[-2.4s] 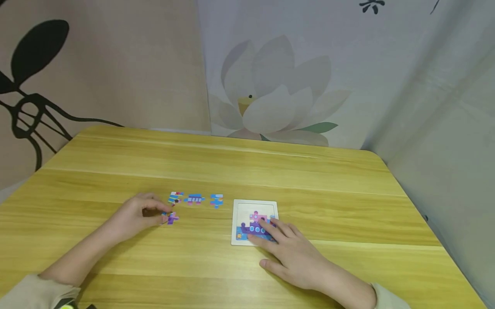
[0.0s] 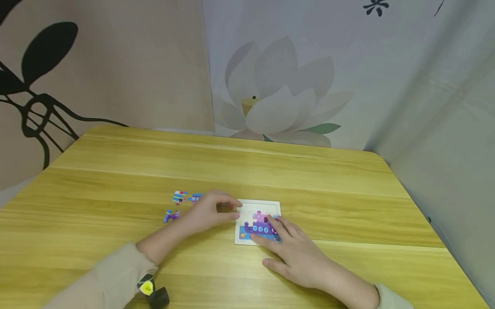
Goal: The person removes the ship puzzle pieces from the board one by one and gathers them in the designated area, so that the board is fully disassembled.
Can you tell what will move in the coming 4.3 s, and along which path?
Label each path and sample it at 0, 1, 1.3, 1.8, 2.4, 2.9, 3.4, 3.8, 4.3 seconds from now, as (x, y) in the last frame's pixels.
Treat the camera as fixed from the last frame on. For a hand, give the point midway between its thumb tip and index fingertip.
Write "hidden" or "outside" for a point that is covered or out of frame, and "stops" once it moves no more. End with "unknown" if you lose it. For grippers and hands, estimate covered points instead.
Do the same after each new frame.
pink and purple puzzle piece: (259, 220) (260, 220) (260, 221) (260, 219) (260, 218) (261, 217) (253, 219) (240, 218) (222, 219)
left hand: (236, 212) (255, 217) (255, 218) (255, 218) (255, 216) (257, 214) (249, 212) (236, 211) (220, 212)

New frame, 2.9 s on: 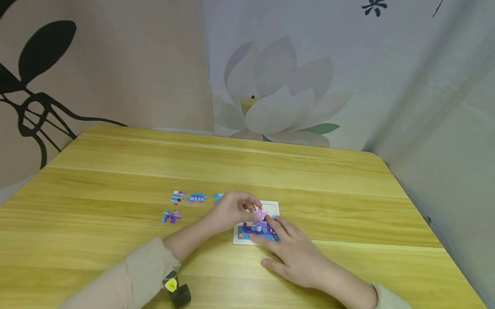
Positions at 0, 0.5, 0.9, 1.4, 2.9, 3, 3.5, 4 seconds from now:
pink and purple puzzle piece: (259, 217) (251, 219) (238, 218) (220, 219) (193, 216) stops
left hand: (255, 214) (247, 212) (234, 211) (218, 212) (191, 211) stops

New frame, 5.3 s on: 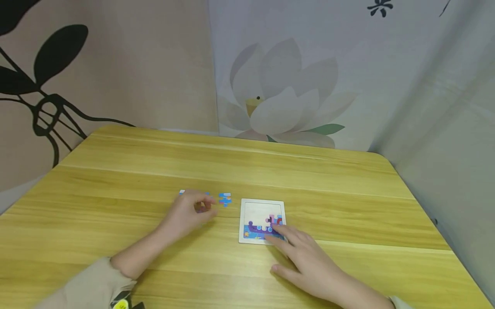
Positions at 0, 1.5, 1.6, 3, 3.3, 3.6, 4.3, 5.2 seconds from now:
pink, blue and red puzzle piece: (275, 220) (276, 221) (276, 221) (277, 220) (277, 220) (277, 220) (264, 214) (231, 214)
left hand: (213, 209) (268, 217) (268, 217) (270, 219) (269, 218) (269, 217) (256, 213) (224, 212)

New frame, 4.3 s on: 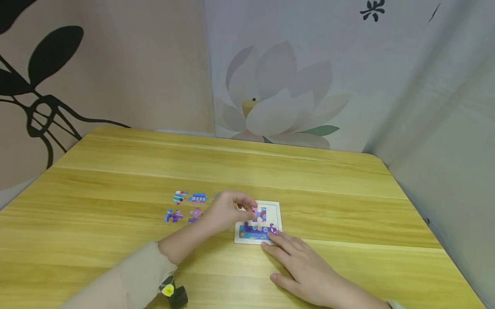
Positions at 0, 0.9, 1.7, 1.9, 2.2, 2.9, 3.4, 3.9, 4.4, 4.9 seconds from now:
pink, blue and red puzzle piece: (260, 215) (228, 215) (221, 218) stops
left hand: (252, 213) (220, 212) (214, 216) (215, 216) (215, 218) (218, 216) (235, 224) (244, 230) stops

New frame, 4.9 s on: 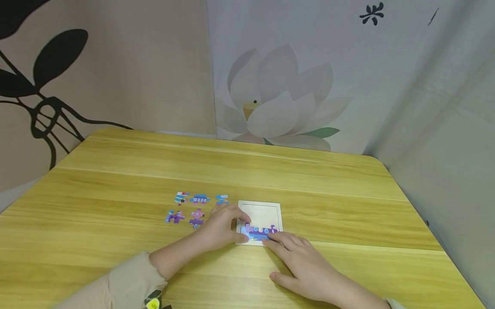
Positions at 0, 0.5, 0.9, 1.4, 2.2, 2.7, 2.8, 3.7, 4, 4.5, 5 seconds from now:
blue and purple corner puzzle piece: (247, 232) (248, 232) (247, 229) (238, 228) (210, 237) (193, 239) (188, 238) (169, 235) stops
left hand: (245, 231) (244, 229) (243, 226) (234, 225) (206, 233) (189, 234) (185, 234) (167, 230) stops

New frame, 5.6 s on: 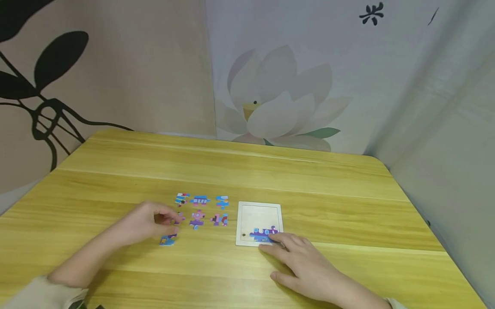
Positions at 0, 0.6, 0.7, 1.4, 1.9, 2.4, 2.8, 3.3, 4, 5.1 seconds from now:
blue and purple puzzle piece with portholes: (260, 234) (260, 234) (260, 234) (260, 234) (260, 234) (261, 235) (261, 235) (261, 234) (264, 234) (237, 233)
left hand: (176, 228) (200, 227) (205, 228) (233, 230) (246, 231) (253, 235) (253, 236) (253, 236) (254, 233) (229, 231)

